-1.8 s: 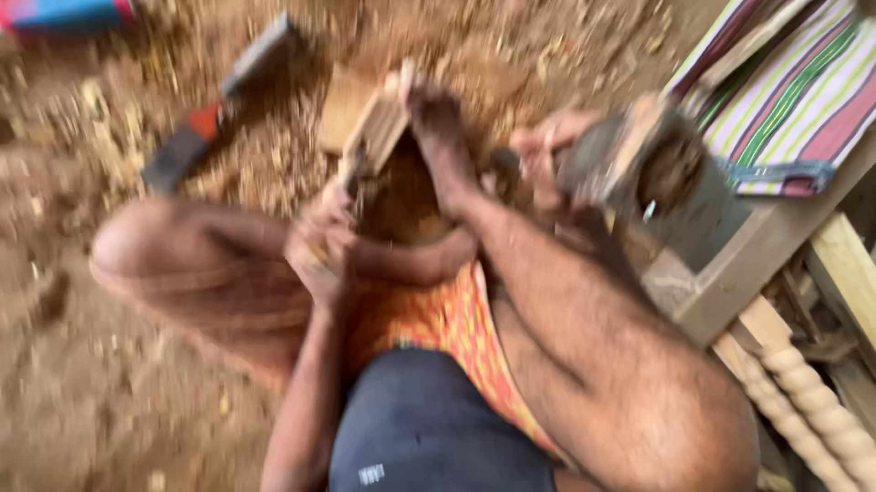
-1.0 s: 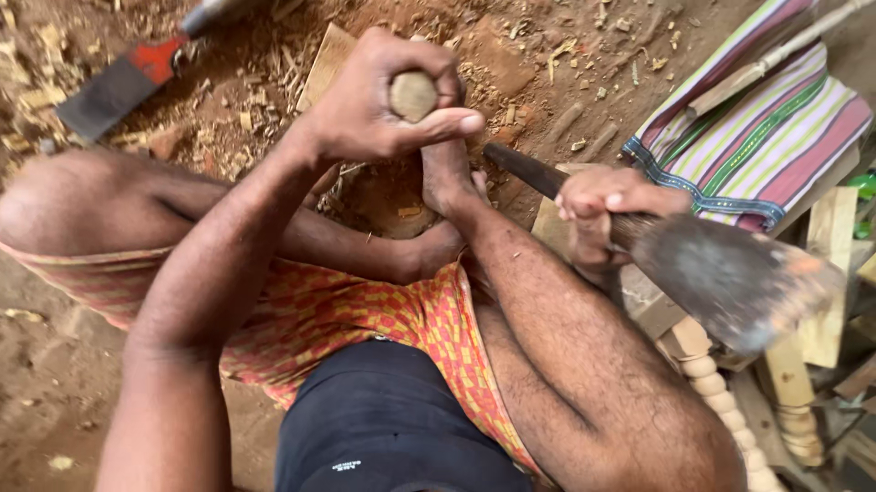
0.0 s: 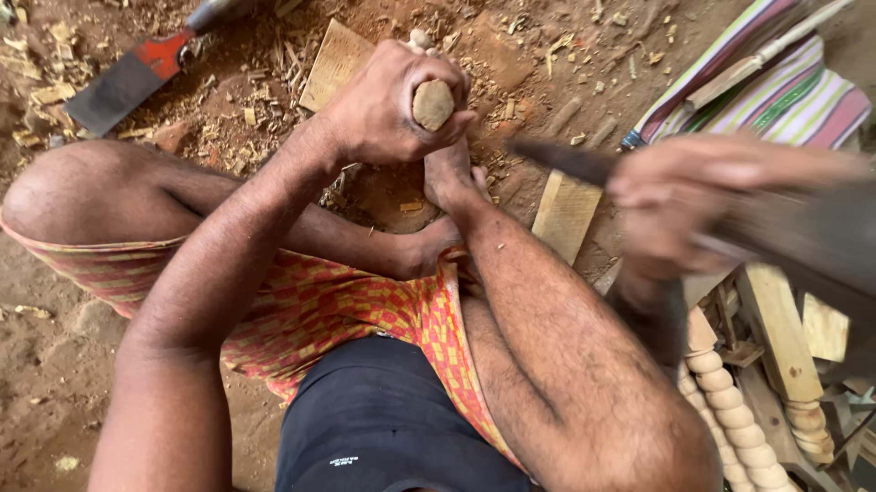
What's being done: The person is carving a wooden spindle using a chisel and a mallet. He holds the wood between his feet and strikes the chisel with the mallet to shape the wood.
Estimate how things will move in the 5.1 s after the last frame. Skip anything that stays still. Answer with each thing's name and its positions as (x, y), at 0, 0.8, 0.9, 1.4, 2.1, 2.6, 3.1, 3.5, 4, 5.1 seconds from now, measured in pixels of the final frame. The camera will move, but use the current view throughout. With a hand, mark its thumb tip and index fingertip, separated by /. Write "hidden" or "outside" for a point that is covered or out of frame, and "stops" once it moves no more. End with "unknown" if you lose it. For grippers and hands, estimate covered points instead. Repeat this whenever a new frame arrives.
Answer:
wooden-handled chisel: (431, 105) (401, 129) (402, 127) (439, 18) (210, 111) (243, 103) (362, 100) (364, 75) (373, 63) (362, 111)
iron adze with dark wooden handle: (753, 219) (541, 131) (602, 139) (659, 204) (631, 231) (671, 207) (691, 206) (711, 214) (697, 216) (723, 207)
left hand: (464, 122)/(451, 105) (436, 131)/(432, 100) (440, 119)/(430, 102) (434, 13)/(438, 12) (344, 145)/(325, 72) (347, 83)/(338, 87) (422, 119)/(387, 105) (421, 89)/(391, 90) (422, 75)/(402, 62) (448, 29)/(436, 32)
right hand: (399, 115)/(409, 68) (391, 110)/(400, 67) (390, 108)/(399, 64) (392, 107)/(390, 69) (396, 93)/(393, 60) (398, 68)/(398, 80) (394, 78)/(403, 54) (381, 104)/(397, 81) (389, 119)/(410, 101) (651, 175)/(693, 165)

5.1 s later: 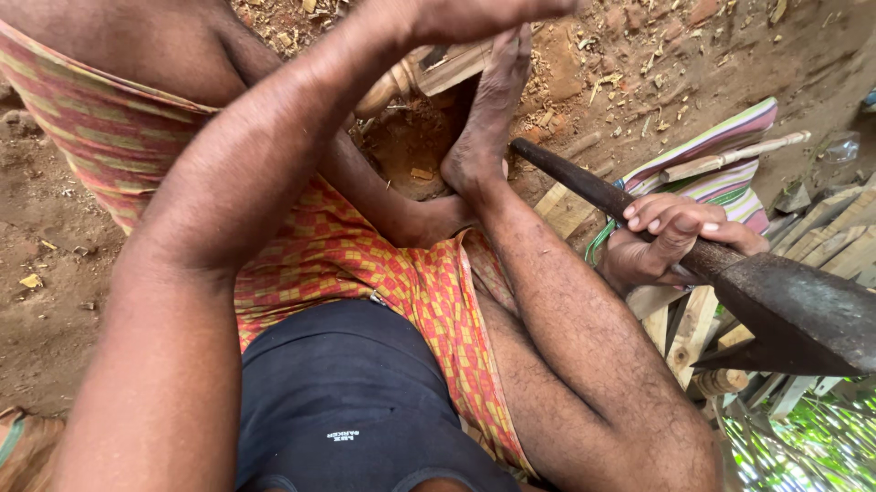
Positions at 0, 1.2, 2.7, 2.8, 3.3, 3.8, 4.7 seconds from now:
wooden-handled chisel: (435, 55) hidden (492, 25) (491, 23) (495, 85) (469, 66) (396, 127)
iron adze with dark wooden handle: (732, 273) (581, 133) (680, 253) (681, 252) (690, 224) (681, 263) (596, 238)
left hand: (572, 16)/(544, 12) (520, 116)/(540, 85) (537, 66)/(510, 53) (541, 67)/(511, 53) (539, 112)/(527, 88) (512, 104)/(517, 68) (451, 145)/(444, 116)
right hand: (687, 228)/(715, 231) (449, 94)/(460, 78) (506, 71)/(487, 36) (502, 71)/(485, 36) (486, 74)/(480, 42) (476, 67)/(481, 37) (479, 29)/(490, 8)

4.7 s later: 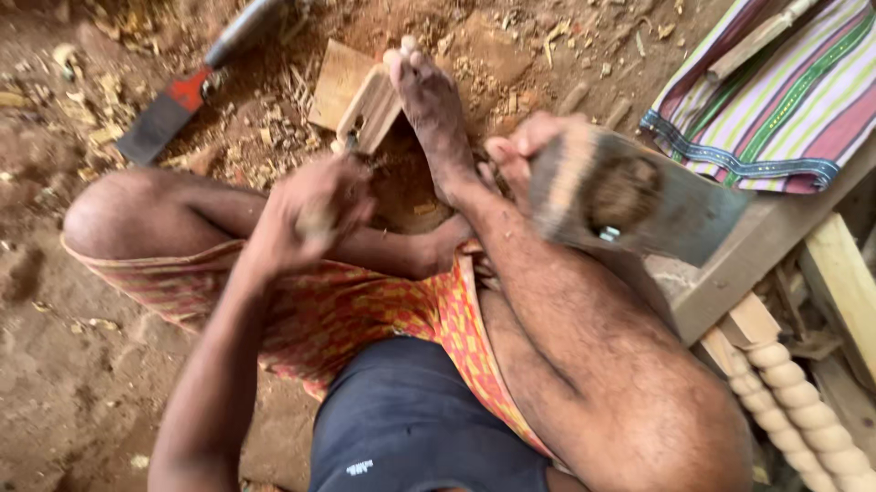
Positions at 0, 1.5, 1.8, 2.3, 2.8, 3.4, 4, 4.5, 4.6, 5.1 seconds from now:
wooden-handled chisel: (326, 202) (403, 86) (375, 63) (434, 86) (436, 66) (434, 79) (466, 52) (476, 57) (472, 54) (440, 70)
iron adze with dark wooden handle: (616, 191) (705, 194) (699, 189) (691, 195) (748, 155) (792, 171) (816, 83) (799, 24) (569, 33) (529, 48)
left hand: (383, 190)/(359, 174) (458, 105)/(419, 96) (446, 62)/(403, 71) (484, 121)/(456, 96) (483, 94)/(454, 73) (474, 97)/(444, 84) (484, 65)/(477, 67) (487, 80)/(474, 79) (481, 91)/(472, 84) (465, 62)/(453, 47)
right hand: (396, 79)/(396, 57) (396, 114)/(415, 79) (394, 121)/(411, 89) (397, 131)/(412, 102) (399, 140)/(412, 117) (395, 141)/(409, 124) (397, 140)/(410, 132) (397, 131)/(410, 129) (426, 125)/(441, 124) (496, 123)/(523, 99)

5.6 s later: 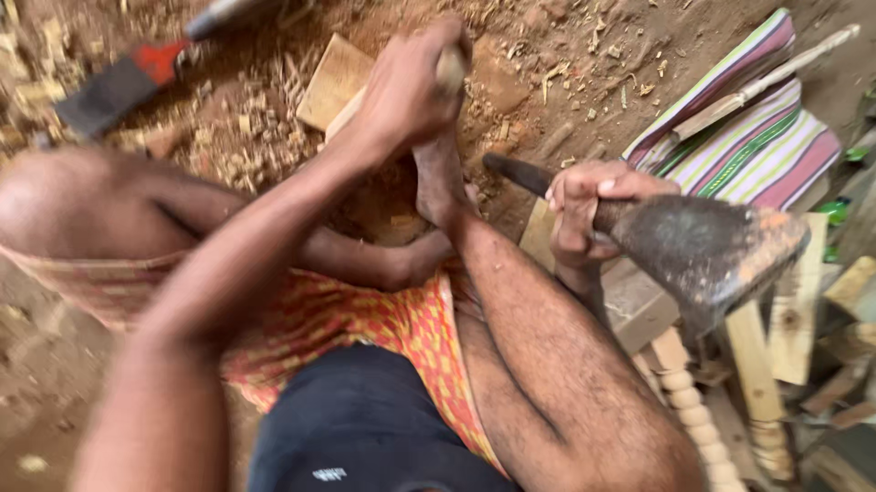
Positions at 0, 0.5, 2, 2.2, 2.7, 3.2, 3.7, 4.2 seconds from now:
wooden-handled chisel: (449, 71) hidden (269, 90) (375, 36) (403, 69) (443, 112) (435, 102) (461, 5)
iron adze with dark wooden handle: (650, 232) (630, 247) (634, 263) (643, 264) (654, 274) (679, 244) (765, 245) (616, 239)
left hand: (467, 57)/(475, 32) (433, 43)/(427, 52) (393, 68)/(379, 31) (386, 34)/outside (457, 108)/(421, 90) (476, 141)/(449, 126) (472, 121)/(465, 109) (462, 11)/outside
right hand: (397, 122)/(401, 102) (421, 88)/(443, 69) (406, 119)/(407, 71) (415, 104)/(413, 79) (417, 107)/(418, 86) (421, 113)/(414, 94) (423, 100)/(412, 84) (416, 99)/(414, 82)

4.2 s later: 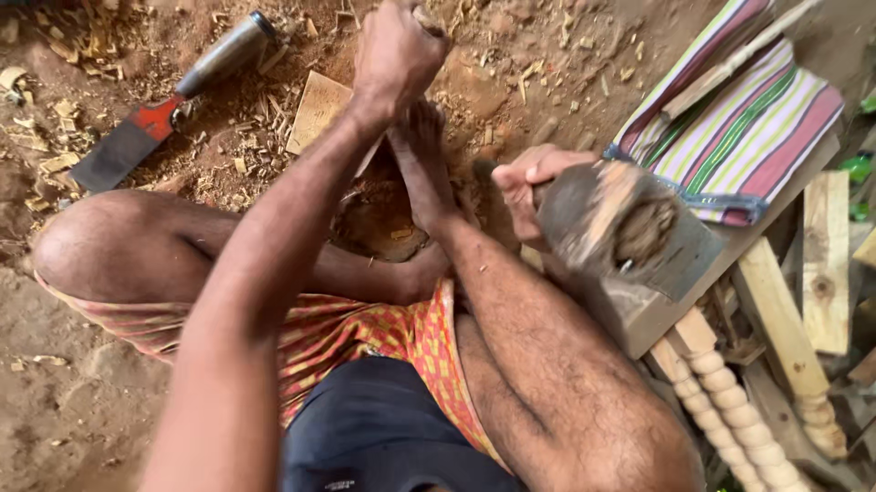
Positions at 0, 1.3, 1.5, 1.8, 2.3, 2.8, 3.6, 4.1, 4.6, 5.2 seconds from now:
wooden-handled chisel: (426, 25) (388, 146) (387, 136) (383, 108) (415, 22) (337, 87) (393, 127) (351, 209) (379, 92) (404, 127)
iron adze with dark wooden handle: (609, 225) (579, 212) (452, 162) (720, 178) (596, 217) (595, 246) (547, 162) (471, 132) (601, 255) (659, 237)
left hand: (427, 30)/(429, 16) (421, 145)/(410, 139) (407, 143)/(408, 128) (414, 122)/(409, 116) (420, 28)/(422, 62) (403, 99)/(368, 102) (426, 142)/(423, 126) (406, 167)/(400, 149) (434, 92)/(397, 112) (450, 143)/(422, 128)
right hand: (395, 118)/(394, 102) (396, 131)/(399, 105) (426, 141)/(427, 117) (581, 152)/(614, 89) (399, 116)/(408, 57) (385, 123)/(382, 86) (501, 171)/(503, 143) (430, 167)/(433, 126) (396, 131)/(398, 111) (390, 134)/(390, 119)

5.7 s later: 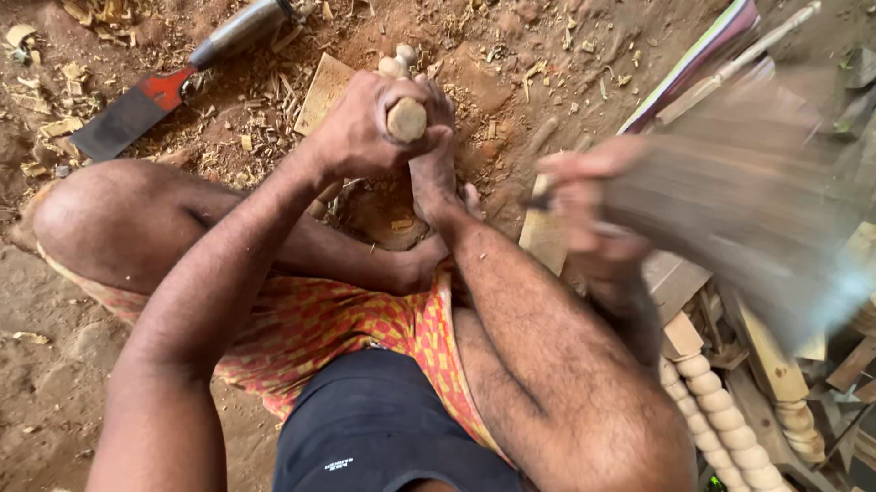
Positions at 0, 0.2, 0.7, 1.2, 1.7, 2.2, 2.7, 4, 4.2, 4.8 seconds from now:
wooden-handled chisel: (407, 119) (413, 100) (428, 49) (393, 134) (393, 82) hidden hidden (429, 11) (363, 112) (223, 125)
iron adze with dark wooden handle: (698, 212) (471, 130) (603, 222) (628, 249) (645, 240) (522, 141) (516, 114) (593, 228) (606, 232) (607, 203)
left hand: (443, 135)/(433, 122) (430, 128)/(436, 116) (469, 64)/(449, 70) (450, 115)/(412, 104) (447, 99)/(413, 98) (456, 124)/(448, 108) (443, 111)/(436, 111) (481, 33)/(452, 58) (404, 100)/(374, 81) (329, 76)/(322, 77)
right hand: (401, 111)/(398, 104) (427, 111)/(427, 100) (400, 117)/(414, 91) (411, 110)/(419, 80) (392, 105)/(395, 96) (401, 112)/(403, 91) (389, 123)/(392, 101) (392, 99)/(398, 81) (398, 116)/(394, 74) (396, 104)/(390, 66)

